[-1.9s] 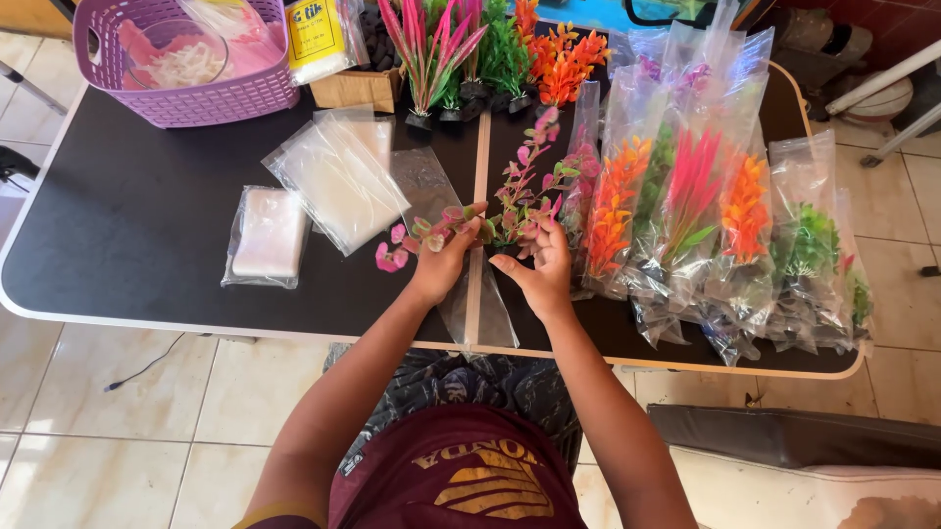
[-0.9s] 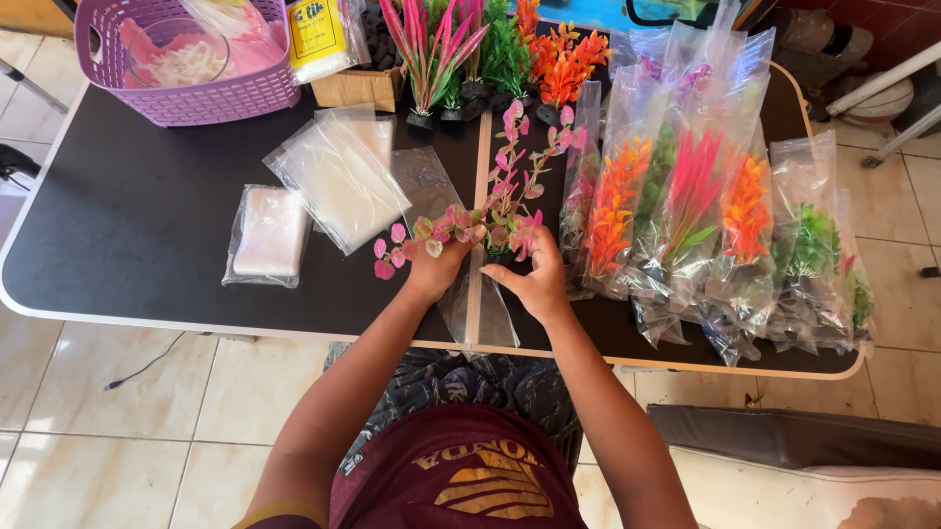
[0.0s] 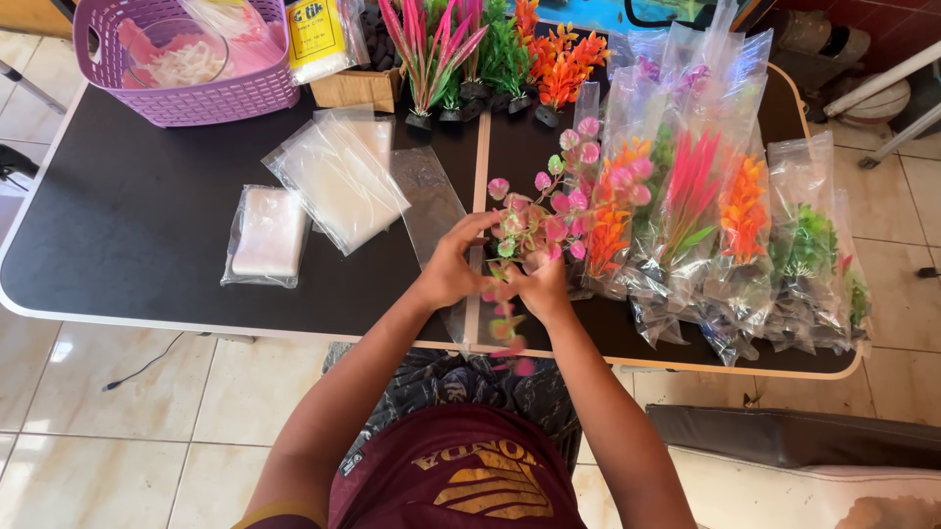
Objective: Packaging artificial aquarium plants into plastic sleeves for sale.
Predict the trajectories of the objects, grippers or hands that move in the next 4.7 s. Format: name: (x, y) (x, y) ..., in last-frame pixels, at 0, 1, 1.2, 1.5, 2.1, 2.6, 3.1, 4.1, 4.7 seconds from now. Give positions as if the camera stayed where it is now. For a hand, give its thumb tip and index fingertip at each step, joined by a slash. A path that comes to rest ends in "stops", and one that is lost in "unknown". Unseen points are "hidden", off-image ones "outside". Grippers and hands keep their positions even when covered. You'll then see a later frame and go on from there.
pink and green round-leaf artificial plant: (541, 231) (525, 224) (514, 229) (489, 215) (491, 215) (493, 218) (508, 209) (495, 235) (511, 281)
left hand: (509, 288)/(503, 216) (481, 241)/(480, 208) (468, 232)/(469, 201) (444, 230)/(455, 207) (440, 231)/(456, 220) (444, 235)/(452, 231) (469, 240)/(473, 249) (454, 228)/(463, 225) (463, 230)/(468, 222)
right hand: (500, 268)/(523, 224) (493, 254)/(513, 230) (508, 243)/(525, 230) (573, 229)/(545, 207) (487, 266)/(491, 243) (488, 266)/(496, 240) (460, 259)/(472, 230) (482, 264)/(486, 215) (489, 269)/(483, 226)

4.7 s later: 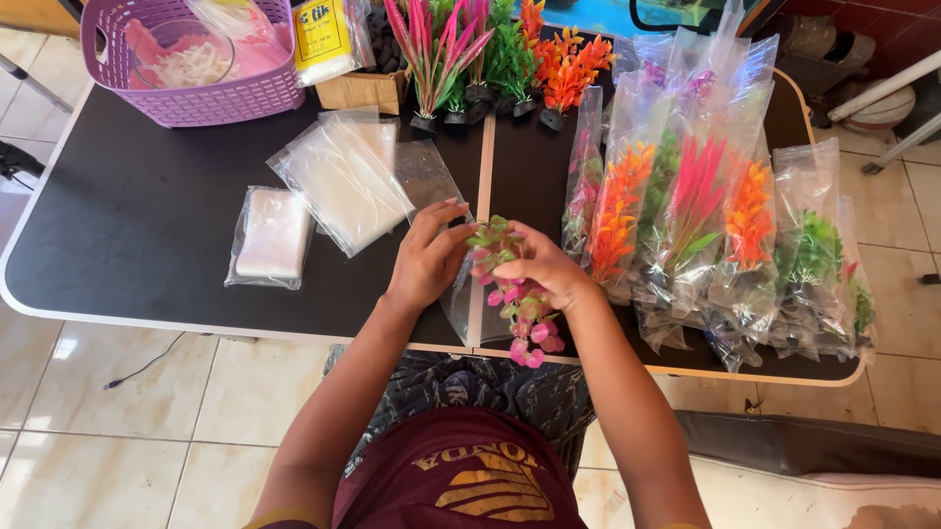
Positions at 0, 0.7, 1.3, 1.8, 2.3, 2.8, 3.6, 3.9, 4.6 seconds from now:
pink and green round-leaf artificial plant: (516, 285) (540, 269) (539, 267) (541, 267) (549, 268) (547, 266) (550, 275) (546, 269) (523, 291)
long clear plastic sleeve: (463, 269) (450, 237) (443, 229) (452, 205) (466, 190) (471, 184) (541, 142) (520, 141) (496, 141)
left hand: (469, 234)/(475, 226) (493, 342)/(477, 310) (453, 336)/(459, 318) (457, 258)/(466, 255) (491, 229)/(493, 223) (476, 212)/(480, 204) (517, 228)/(513, 237) (491, 216)/(495, 223) (472, 206)/(477, 198)
right hand: (495, 273)/(489, 230) (538, 246)/(529, 221) (536, 243)/(531, 223) (539, 246)/(534, 225) (549, 242)/(547, 221) (548, 242)/(550, 226) (546, 244)/(553, 232) (546, 242)/(555, 230) (511, 290)/(509, 242)

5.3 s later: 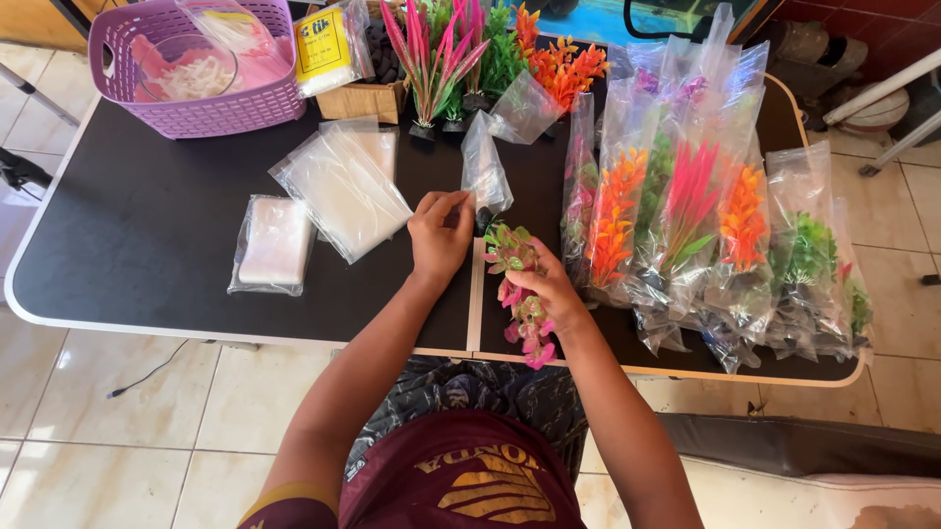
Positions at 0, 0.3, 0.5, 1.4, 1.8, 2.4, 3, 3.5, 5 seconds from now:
long clear plastic sleeve: (488, 141) (492, 143) (491, 143) (493, 148) (487, 153) (483, 153) (476, 156) (476, 161) (466, 161)
left hand: (469, 200)/(467, 195) (473, 206)/(473, 197) (480, 208)/(478, 198) (496, 220)/(498, 209) (499, 222)/(502, 213) (488, 214)/(492, 207) (494, 225)/(500, 217) (499, 230)/(507, 217) (486, 210)/(480, 208)
right hand: (511, 276)/(511, 242) (517, 262)/(518, 233) (516, 258)/(519, 233) (512, 255)/(520, 228) (519, 249)/(544, 217) (502, 255)/(524, 223) (527, 240)/(532, 224) (523, 245)/(539, 224) (495, 262)/(504, 226)

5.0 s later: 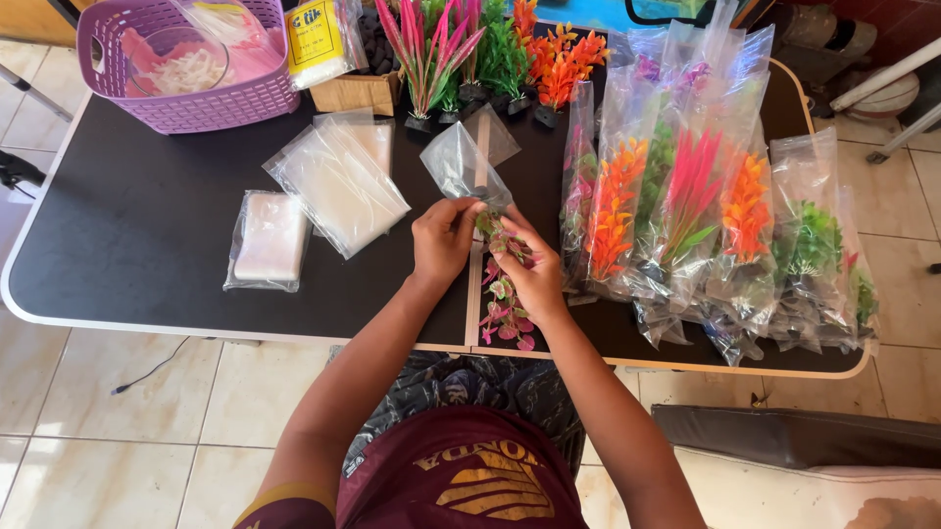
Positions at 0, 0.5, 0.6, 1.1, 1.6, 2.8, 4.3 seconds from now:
long clear plastic sleeve: (462, 153) (465, 152) (467, 152) (474, 150) (470, 152) (463, 162) (449, 169)
left hand: (483, 203)/(477, 201) (496, 219)/(494, 212) (498, 218)/(496, 210) (498, 219)/(491, 206) (489, 222)/(489, 211) (501, 220)/(496, 220) (486, 211)/(483, 211)
right hand: (493, 256)/(502, 219) (509, 241)/(525, 212) (516, 241)/(531, 217) (523, 236)/(533, 222) (522, 238)/(531, 221) (512, 237)/(529, 211) (505, 247)/(518, 211)

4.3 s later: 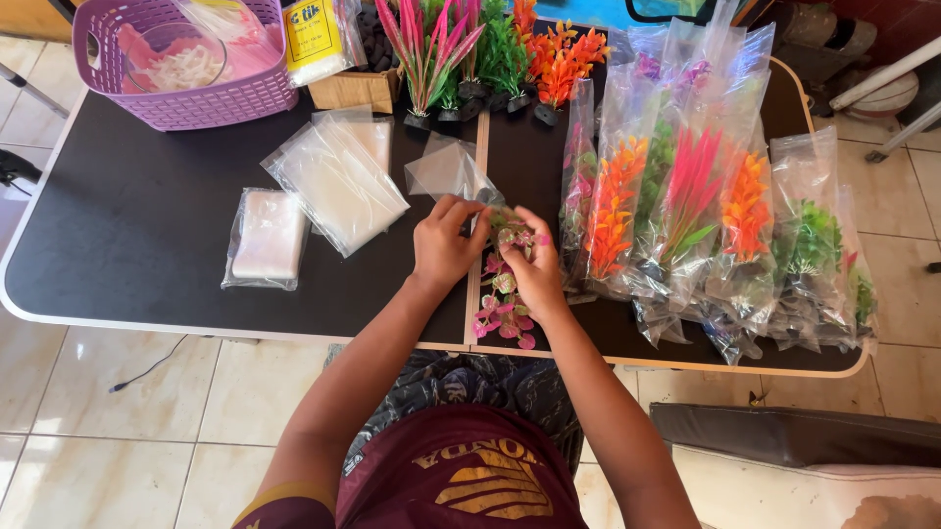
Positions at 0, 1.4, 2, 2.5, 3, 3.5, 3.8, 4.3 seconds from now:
pink and green round-leaf artificial plant: (503, 273) (533, 264) (534, 261) (509, 264) (502, 268) (501, 268) (501, 264) (496, 259)
long clear plastic sleeve: (448, 168) (446, 176) (460, 170) (455, 168) (453, 171) (444, 165) (454, 158) (482, 157)
left hand: (486, 209)/(482, 210) (486, 222)/(500, 216) (503, 231)/(512, 214) (502, 219)/(497, 204) (483, 215)/(483, 204) (487, 216)/(490, 212) (492, 216)/(493, 212) (472, 195)/(443, 191)
right hand: (504, 246)/(517, 209) (528, 233)/(520, 209) (543, 229)/(538, 223) (508, 235)/(526, 217) (494, 242)/(516, 214) (516, 230)/(523, 223) (512, 233)/(524, 208) (509, 240)/(521, 212)

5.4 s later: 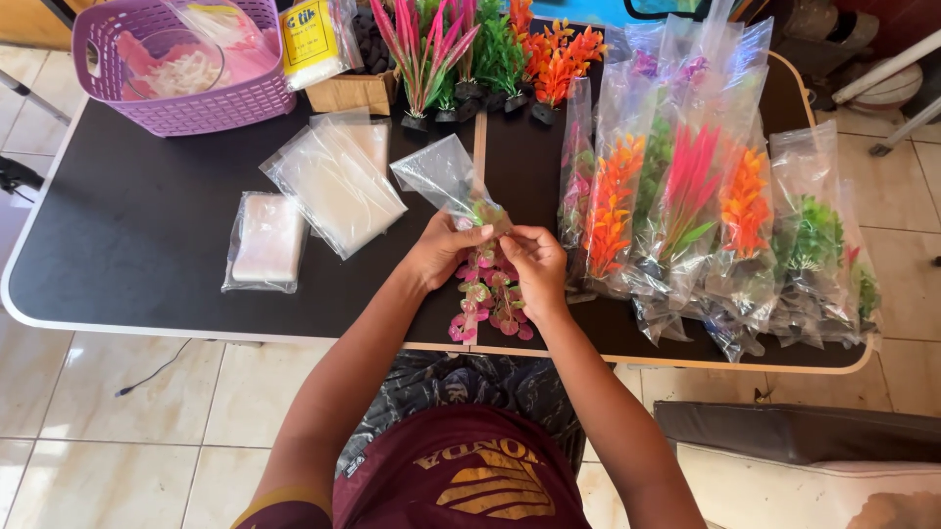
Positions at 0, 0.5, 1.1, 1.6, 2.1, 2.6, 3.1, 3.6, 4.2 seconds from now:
pink and green round-leaf artificial plant: (487, 264) (484, 262) (487, 257) (491, 260) (496, 257) (496, 256) (478, 247) (486, 248) (490, 247)
long clear plastic sleeve: (444, 172) (445, 166) (446, 173) (453, 171) (469, 176) (464, 181) (441, 174) (443, 176) (435, 194)
left hand: (497, 229)/(487, 201) (500, 228)/(479, 197) (463, 188)/(466, 192) (483, 223)/(481, 194) (510, 233)/(497, 219) (515, 236)/(502, 229) (481, 201)/(482, 200) (482, 212)/(476, 197) (477, 229)/(455, 179)
right hand: (502, 238)/(511, 227) (481, 266)/(506, 230) (489, 250)/(503, 235) (495, 248)/(507, 237) (505, 242)/(516, 237) (501, 243)/(522, 231) (490, 254)/(497, 236) (473, 248)/(518, 214) (471, 251)/(502, 220)

